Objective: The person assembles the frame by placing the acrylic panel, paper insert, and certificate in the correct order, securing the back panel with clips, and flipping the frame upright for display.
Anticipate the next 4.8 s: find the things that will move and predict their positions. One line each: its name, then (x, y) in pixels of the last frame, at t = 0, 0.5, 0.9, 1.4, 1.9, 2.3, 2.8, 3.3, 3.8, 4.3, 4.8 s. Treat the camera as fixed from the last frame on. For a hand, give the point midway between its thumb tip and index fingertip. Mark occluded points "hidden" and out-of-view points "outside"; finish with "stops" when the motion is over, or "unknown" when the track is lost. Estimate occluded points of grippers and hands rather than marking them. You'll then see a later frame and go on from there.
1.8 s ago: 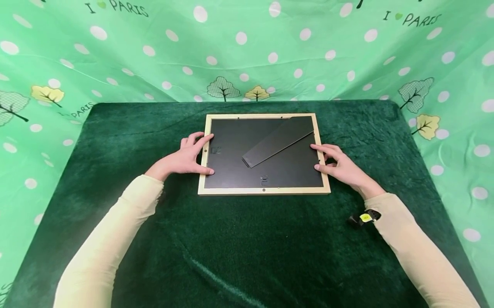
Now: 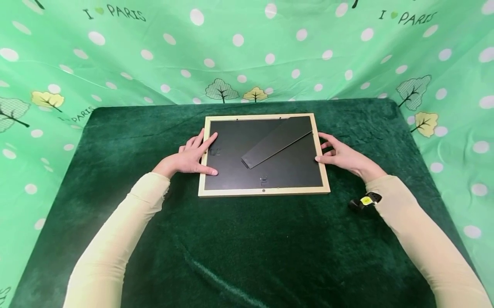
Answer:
right hand: (316, 145) (315, 144) (314, 146) (315, 146) (315, 144) (315, 132) (313, 131) (312, 132) (312, 131) (311, 128) (312, 126)

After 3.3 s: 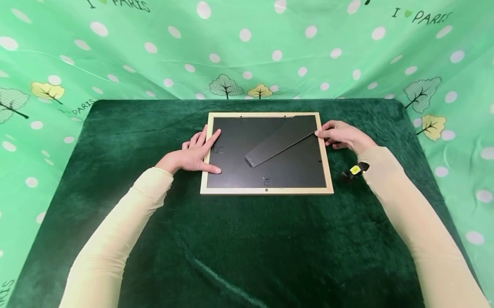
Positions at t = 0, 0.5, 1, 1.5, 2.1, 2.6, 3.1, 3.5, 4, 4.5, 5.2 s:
right hand: (317, 132) (317, 131) (316, 128) (317, 126) (316, 127) (321, 133) (298, 165) (280, 177) (277, 174) (273, 172) (273, 165)

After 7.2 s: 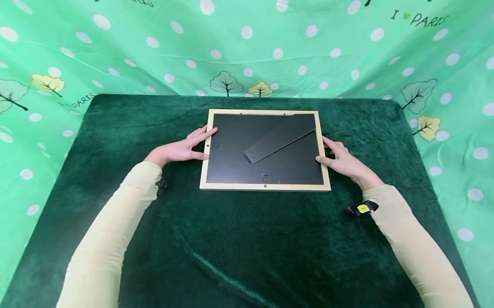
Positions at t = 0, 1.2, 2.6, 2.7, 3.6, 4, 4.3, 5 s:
left hand: (208, 142) (212, 140) (210, 139) (210, 140) (212, 131) (230, 125) unknown

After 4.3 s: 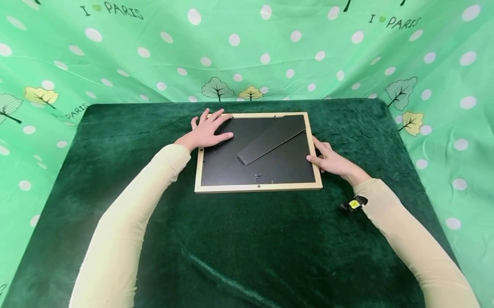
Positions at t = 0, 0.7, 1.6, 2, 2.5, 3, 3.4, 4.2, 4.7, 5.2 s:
right hand: (308, 145) (307, 144) (308, 145) (296, 134) (272, 123) (271, 123) stops

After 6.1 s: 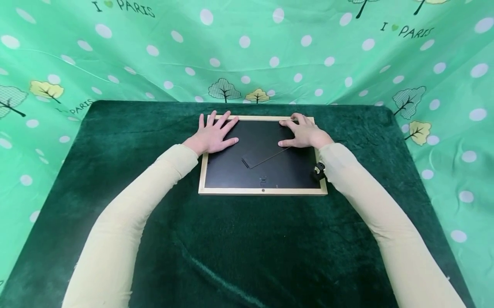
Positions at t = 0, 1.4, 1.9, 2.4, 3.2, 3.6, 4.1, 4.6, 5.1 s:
wooden picture frame: (262, 154) (262, 154) (262, 154) (262, 153) (260, 140) (262, 131) (264, 125) (254, 134) (252, 140)
left hand: (235, 127) (204, 175) unknown
right hand: (278, 131) (310, 149) (316, 167) (316, 181) (326, 158) (332, 136) (346, 112) (342, 109) (324, 118)

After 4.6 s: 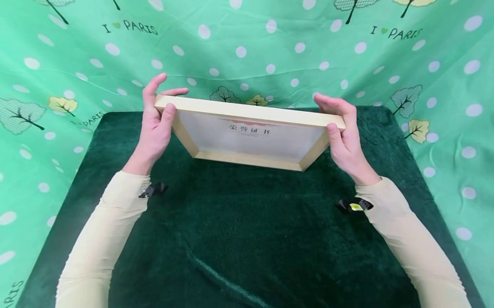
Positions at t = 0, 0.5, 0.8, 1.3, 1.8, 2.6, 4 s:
wooden picture frame: (249, 137) (248, 143) (230, 143) (182, 143) (168, 150) (168, 150) (182, 150)
left hand: (165, 90) (172, 105) (151, 93) (115, 67) (129, 65) (130, 71) (148, 67)
right hand: (326, 110) (311, 119) (291, 123) (216, 143) (177, 171) (201, 149) (241, 127)

